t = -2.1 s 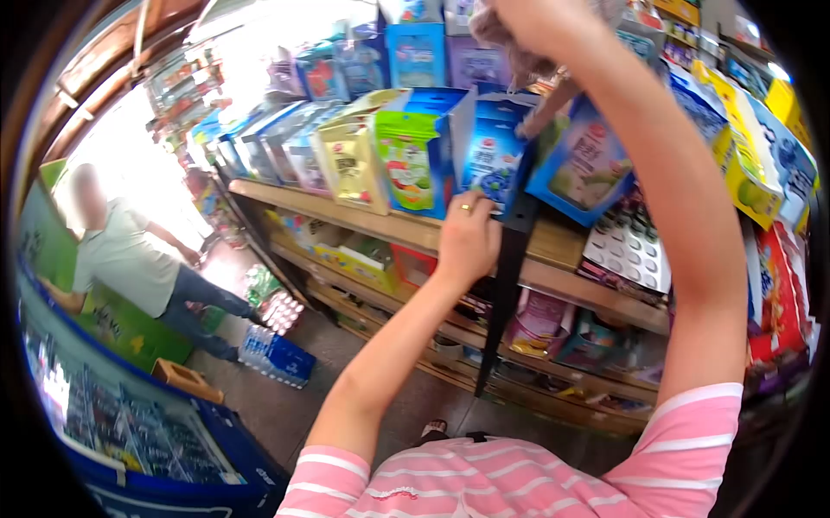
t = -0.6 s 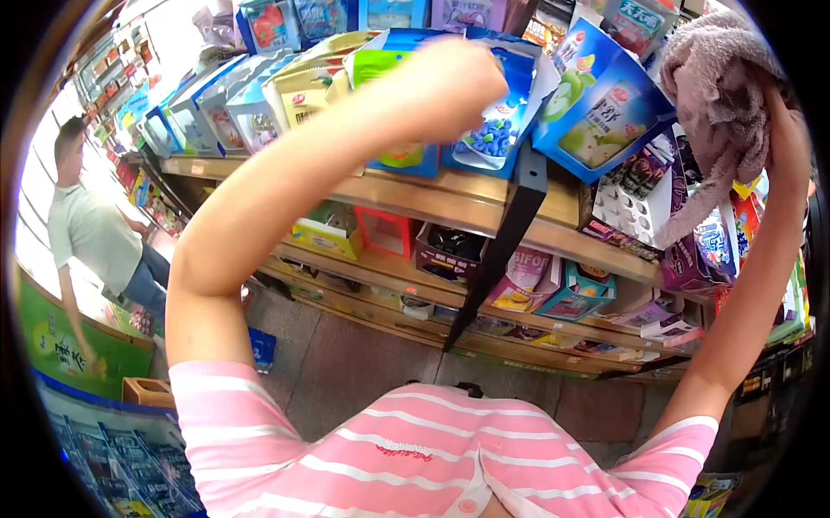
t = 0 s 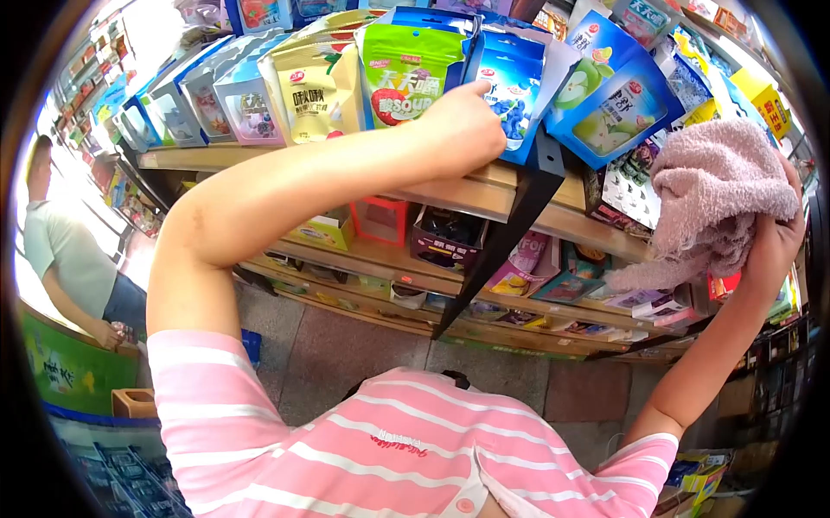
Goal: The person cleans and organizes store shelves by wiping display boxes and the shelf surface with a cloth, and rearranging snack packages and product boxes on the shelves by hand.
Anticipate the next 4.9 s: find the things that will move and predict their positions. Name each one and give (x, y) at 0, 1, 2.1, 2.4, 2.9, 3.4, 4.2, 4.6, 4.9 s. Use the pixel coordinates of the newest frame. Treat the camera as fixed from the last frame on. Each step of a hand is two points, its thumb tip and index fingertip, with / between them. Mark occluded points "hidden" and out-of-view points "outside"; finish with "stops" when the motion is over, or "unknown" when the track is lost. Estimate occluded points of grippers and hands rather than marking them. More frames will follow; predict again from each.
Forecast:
pinkish-grey cloth: (711, 194) (494, 176) (490, 194) (459, 213) (506, 234) (573, 267) (542, 243) (536, 221) (533, 215)
blue display box of blueberry candy: (510, 93) (544, 16) hidden hidden outside (628, 77) (513, 51) (505, 39) (505, 76)
left hand: (470, 147)/(465, 149) (498, 35)/(493, 33) (559, 35)/(563, 31) (519, 40)/(518, 37) (499, 30)/(498, 30) (547, 159)/(549, 155) (500, 150)/(481, 128) (509, 118)/(502, 107) (255, 328)/(239, 307)
right hand: (764, 181)/(769, 151) (487, 94)/(493, 86) (494, 135)/(503, 133) (474, 172)/(480, 152) (397, 190)/(390, 158) (589, 227)/(631, 137) (542, 211)/(532, 124) (544, 183)/(547, 113) (541, 163)/(560, 114)

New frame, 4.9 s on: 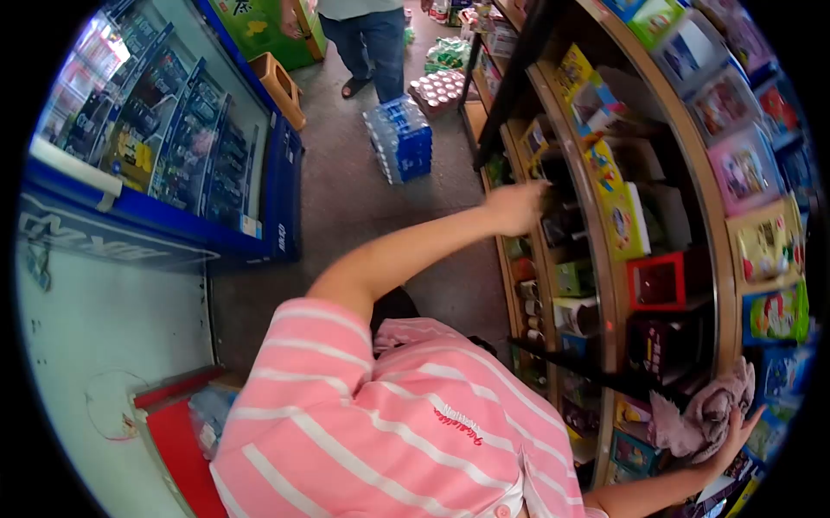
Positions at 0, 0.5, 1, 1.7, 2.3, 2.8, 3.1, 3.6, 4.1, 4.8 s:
pinkish-grey cloth: (703, 414) (702, 432) (707, 424) (700, 427) (709, 419) (707, 410) (710, 420) (708, 429) (692, 414) (753, 447)
left hand: (537, 218)/(542, 186) (364, 174)/(362, 157) (308, 251)/(305, 252) (377, 222)/(376, 221) (381, 220)/(381, 221) (340, 244)/(338, 245) (353, 228)/(353, 229) (396, 157)/(398, 155) (506, 169)/(518, 164) unknown
right hand: (740, 408)/(761, 400) (731, 419)/(753, 419) (725, 411)/(747, 417) (744, 400)/(766, 403) (739, 395)/(762, 391) (736, 395)/(759, 394) (732, 405)/(755, 404) (729, 423)/(750, 420) (717, 412)/(755, 411) unknown

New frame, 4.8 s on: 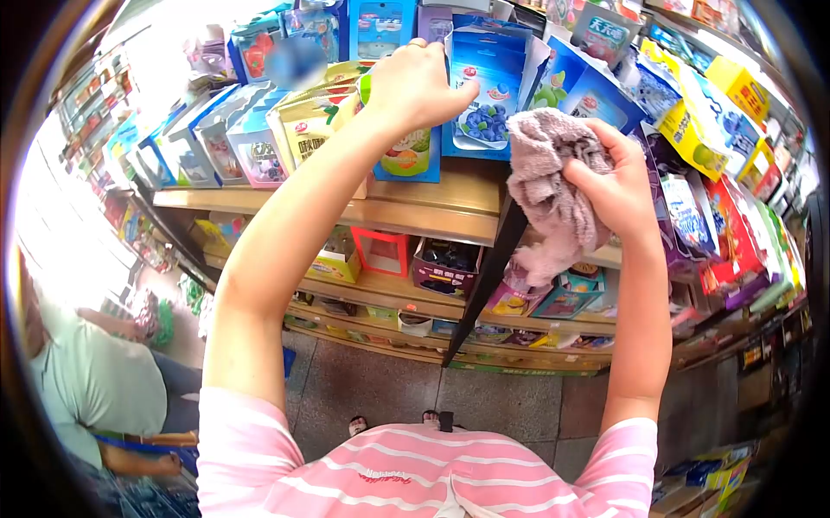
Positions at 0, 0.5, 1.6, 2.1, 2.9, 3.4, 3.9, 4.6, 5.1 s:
pinkish-grey cloth: (555, 184) (529, 181) (596, 88) (482, 130) (505, 143) (513, 88) (567, 145) (535, 138) (577, 169)
blue display box of blueberry candy: (485, 97) (486, 82) (484, 128) (479, 149) (481, 156) (514, 155) (513, 120) stops
left hand: (473, 80)/(435, 57) (453, 68)/(434, 59) (474, 220)/(482, 184) (493, 214)/(488, 197) (492, 214)/(487, 199) (487, 209)/(482, 190) (512, 209)/(503, 192) (514, 209)/(509, 189) (518, 202)/(515, 190)
right hand: (567, 165)/(560, 130) (529, 146)/(531, 104) (629, 36)/(625, 18) (473, 147)/(484, 116) (489, 128)/(468, 98) (507, 24)/(496, 6) (540, 106)/(530, 84) (494, 63)/(475, 24) (543, 116)/(525, 94)

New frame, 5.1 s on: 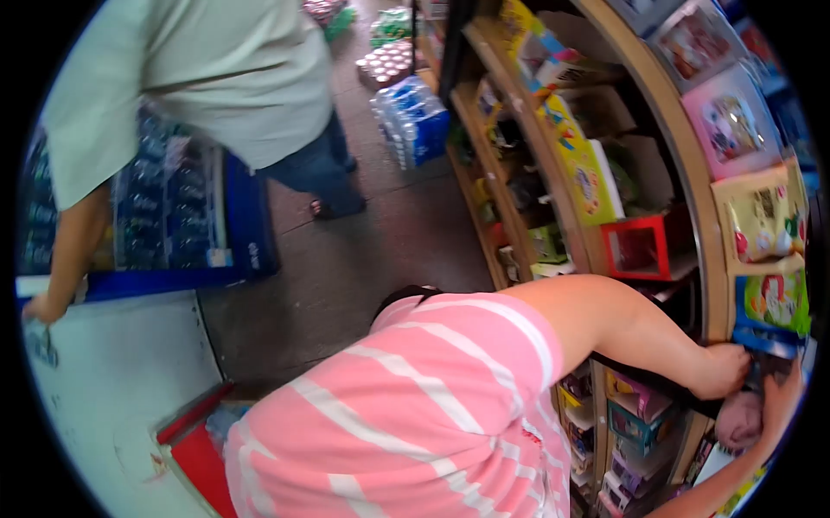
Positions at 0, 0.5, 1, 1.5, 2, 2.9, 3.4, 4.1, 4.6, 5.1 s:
pinkish-grey cloth: (741, 420) (708, 404) (682, 401) (686, 409) (664, 501) (761, 445) hidden hidden (724, 493) (683, 460)
blue display box of blueberry candy: (768, 343) (766, 340) (781, 351) (767, 364) (767, 364) (767, 364) (767, 364) (767, 364) (767, 364) hidden
left hand: (723, 392)/(728, 381) (691, 381)/(701, 368) (739, 365)/(760, 350) (734, 351)/(760, 360) (739, 426)/(764, 433) unknown
right hand: (773, 379)/(786, 357) (747, 362)/(768, 336) (729, 353)/(762, 341) (658, 434)/(692, 425) outside/(680, 513) unknown

